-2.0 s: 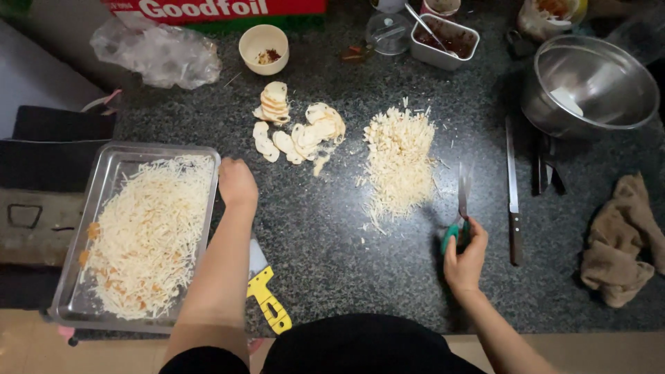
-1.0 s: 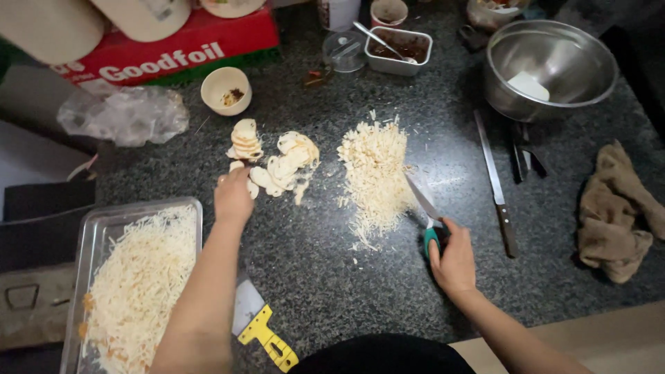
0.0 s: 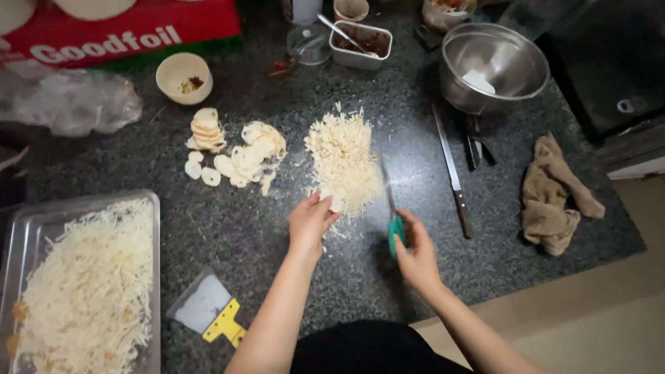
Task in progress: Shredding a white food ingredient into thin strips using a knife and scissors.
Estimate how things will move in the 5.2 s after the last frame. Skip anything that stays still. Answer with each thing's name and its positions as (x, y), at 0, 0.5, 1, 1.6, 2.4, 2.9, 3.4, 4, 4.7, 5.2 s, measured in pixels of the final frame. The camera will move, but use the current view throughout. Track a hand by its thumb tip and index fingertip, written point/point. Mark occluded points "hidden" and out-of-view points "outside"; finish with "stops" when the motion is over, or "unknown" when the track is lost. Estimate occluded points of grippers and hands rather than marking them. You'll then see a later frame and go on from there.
green-handled scissors: (394, 213) (363, 242) (366, 241) (364, 242) stops
white oval food slice: (330, 201) (326, 203) (331, 206) (330, 209) (327, 212) stops
right hand: (397, 239)/(403, 212) (368, 266)/(366, 236) (369, 267)/(366, 237) (372, 268)/(367, 236) stops

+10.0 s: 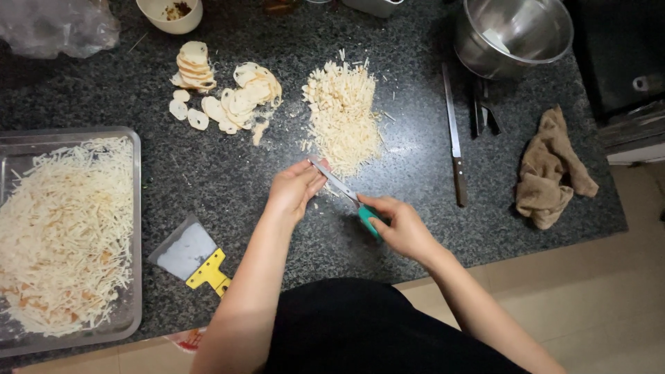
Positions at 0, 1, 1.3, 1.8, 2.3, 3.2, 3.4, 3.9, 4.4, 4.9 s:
green-handled scissors: (359, 203) (358, 206) (360, 207) (357, 204) (354, 205) (395, 172) (400, 167) (394, 166) (394, 167) (365, 198)
white oval food slice with dark holes: (243, 100) (243, 100) (243, 100) (243, 100) (243, 100) (243, 100) (243, 100) (250, 100) (286, 117) (327, 181)
left hand: (315, 170)/(310, 161) (316, 170)/(315, 159) (317, 167)/(316, 156) (318, 163)/(317, 155) (316, 162)/(317, 154) (314, 169)/(294, 148) (292, 144)/(293, 146) (263, 111)/(240, 91) (290, 126)/(276, 118) (328, 169)/(324, 167)
right hand: (370, 224)/(355, 198) (366, 228)/(360, 200) (365, 226)/(358, 203) (371, 221)/(356, 204) (367, 224)/(355, 207) (387, 195)/(401, 170) (395, 190)/(417, 168) (396, 189)/(411, 165) (396, 190)/(408, 165) (362, 223)/(370, 193)

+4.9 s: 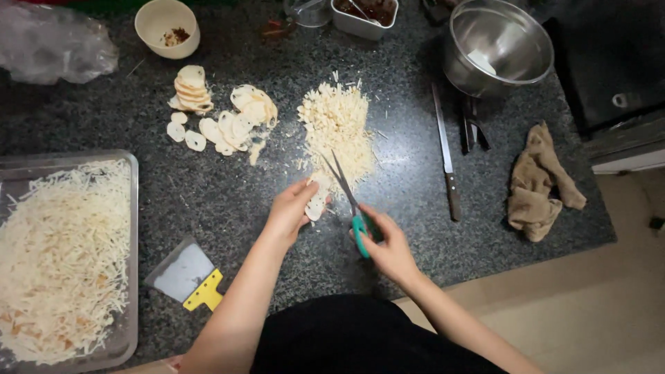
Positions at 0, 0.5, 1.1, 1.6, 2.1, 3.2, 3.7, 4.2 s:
green-handled scissors: (354, 211) (349, 218) (352, 225) stops
white oval food slice with dark holes: (317, 195) (315, 204) (311, 206) (310, 206) (307, 211) stops
left hand: (318, 183)/(314, 182) (317, 189)/(315, 186) (315, 191)/(315, 188) (314, 193)/(315, 191) (312, 196)/(313, 193) stops
right hand: (352, 235)/(359, 206) (357, 244)/(353, 213) (361, 247)/(354, 221) stops

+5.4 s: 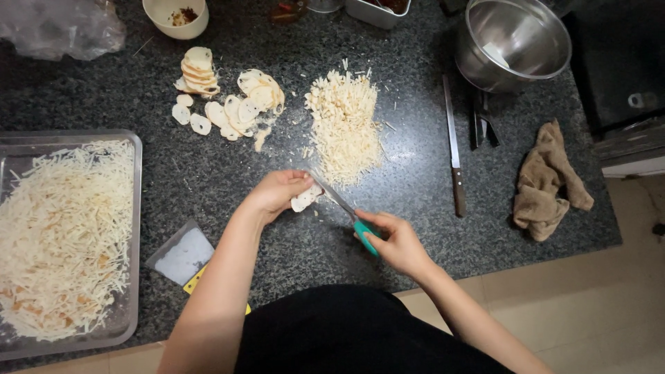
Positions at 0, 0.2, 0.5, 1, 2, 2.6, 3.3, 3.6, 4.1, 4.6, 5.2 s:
white oval food slice with dark holes: (306, 195) (306, 193) (309, 187) (311, 192) (309, 189) (308, 192) (307, 192) (309, 189) (309, 181) stops

